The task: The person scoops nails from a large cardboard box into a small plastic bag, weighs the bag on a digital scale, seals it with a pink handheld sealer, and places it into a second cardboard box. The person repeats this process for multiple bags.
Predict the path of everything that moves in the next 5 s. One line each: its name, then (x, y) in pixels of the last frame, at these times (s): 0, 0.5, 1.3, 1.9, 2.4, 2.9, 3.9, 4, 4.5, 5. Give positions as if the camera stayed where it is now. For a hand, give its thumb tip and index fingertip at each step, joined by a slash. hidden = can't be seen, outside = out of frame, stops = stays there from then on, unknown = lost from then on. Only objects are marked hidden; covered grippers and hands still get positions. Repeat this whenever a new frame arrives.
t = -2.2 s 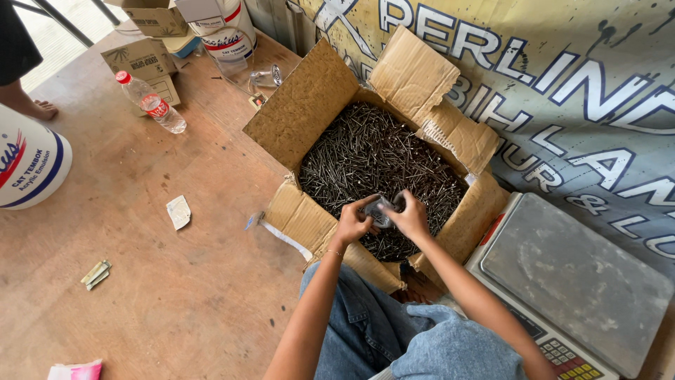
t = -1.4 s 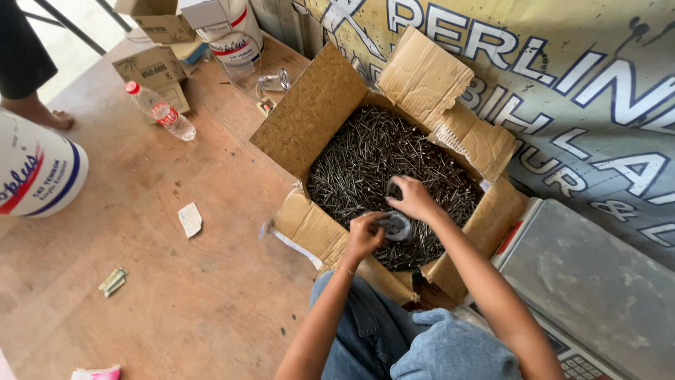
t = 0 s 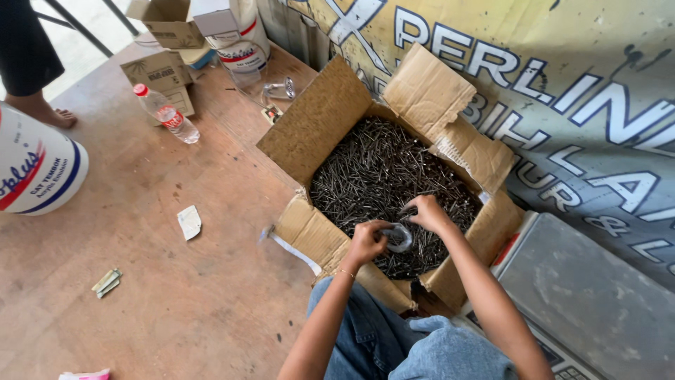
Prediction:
handful of nails: (407, 213) (429, 215) (394, 224) hidden hidden hidden hidden hidden hidden hidden
handful of nails: hidden hidden hidden hidden hidden hidden (413, 218) (402, 226) (401, 227) hidden
right hand: (408, 219)/(402, 209) (425, 226)/(422, 212) (401, 230)/(390, 219) (403, 222)/(405, 209) (416, 255)/(416, 225) (421, 269)/(414, 239) (415, 231)/(413, 220) (409, 237)/(405, 225) (410, 234)/(400, 222) (404, 222)/(403, 212)

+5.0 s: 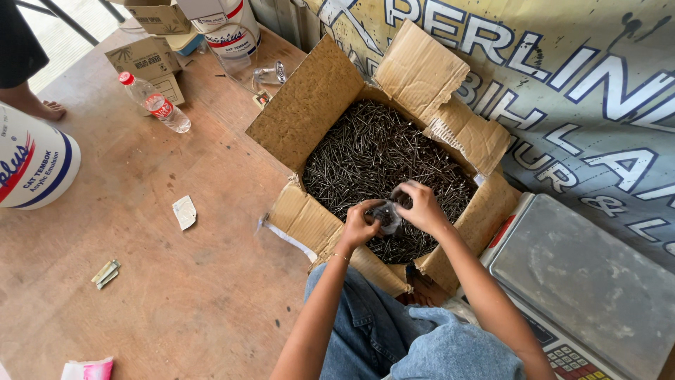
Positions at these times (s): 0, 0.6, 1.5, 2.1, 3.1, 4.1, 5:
handful of nails: hidden hidden hidden hidden (413, 220) (388, 208) hidden
right hand: (395, 206)/(394, 195) (398, 219)/(397, 213) (415, 250)/(402, 219) (407, 260)/(400, 235) (414, 232)/(415, 225) (398, 216)/(391, 202) (399, 215)/(400, 212)

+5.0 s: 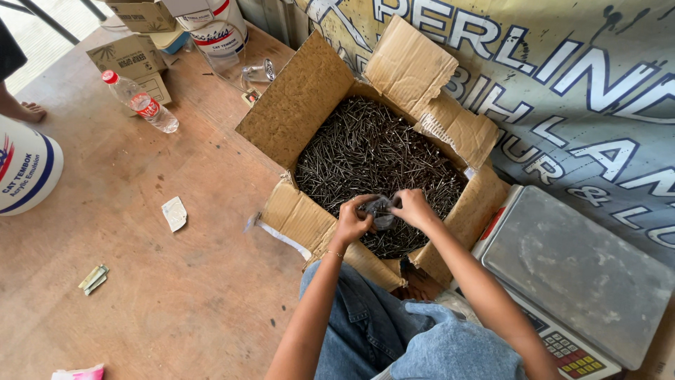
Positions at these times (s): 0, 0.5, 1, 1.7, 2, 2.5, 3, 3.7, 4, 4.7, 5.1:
handful of nails: hidden hidden hidden hidden hidden hidden (404, 215) (399, 199) (382, 207) hidden hidden
right hand: (391, 211)/(392, 207) (395, 205)/(400, 198) (403, 216)/(400, 189) (408, 215)/(404, 195) (411, 216)/(406, 212) (409, 243)/(406, 223) (405, 226)/(404, 221) (404, 205)/(400, 197) (392, 214)/(383, 207) (387, 195)/(384, 183) (371, 210)/(369, 170)

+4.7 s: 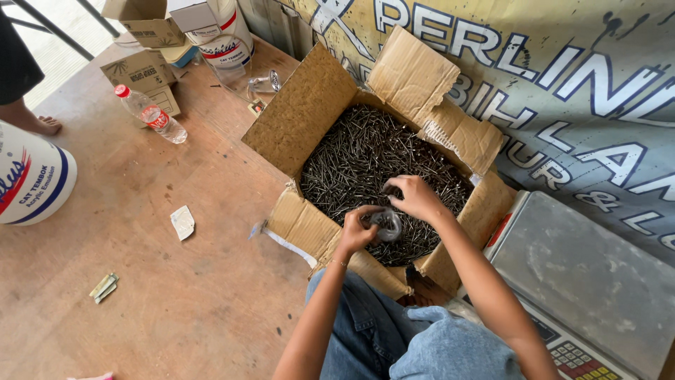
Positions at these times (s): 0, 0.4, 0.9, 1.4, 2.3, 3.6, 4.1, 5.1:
handful of nails: hidden hidden hidden hidden hidden (397, 201) (383, 217) hidden
right hand: (389, 200)/(385, 188) (374, 216)/(371, 176) (372, 216)/(376, 179) (375, 211)/(374, 182) (373, 216)/(371, 191) (408, 207)/(402, 198) (394, 227)/(385, 218) (392, 218)/(395, 222)

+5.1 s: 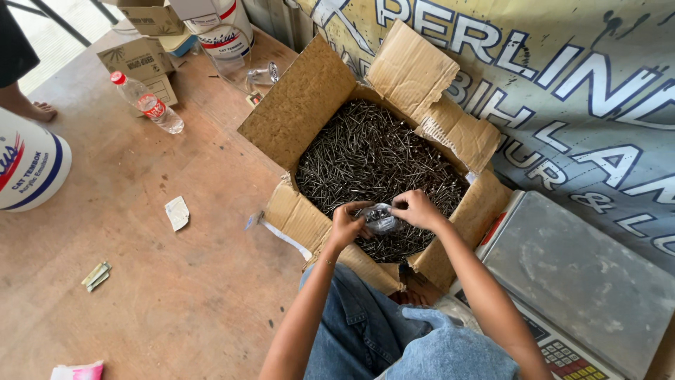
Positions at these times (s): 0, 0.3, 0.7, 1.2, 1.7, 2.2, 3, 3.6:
handful of nails: hidden hidden hidden hidden (406, 212) (411, 197) (377, 208) (381, 210)
left hand: (366, 217)/(373, 201) (369, 219)/(378, 205) (371, 220)/(383, 207) (370, 220)/(381, 214) (367, 217)/(378, 207) (367, 218)/(377, 203) stops
right hand: (390, 211)/(392, 215) (399, 205)/(403, 199) (401, 208)/(401, 207) (410, 212)/(417, 209) (405, 218)/(403, 212) (412, 203)/(411, 192) (385, 214)/(380, 203) (386, 216)/(382, 205)

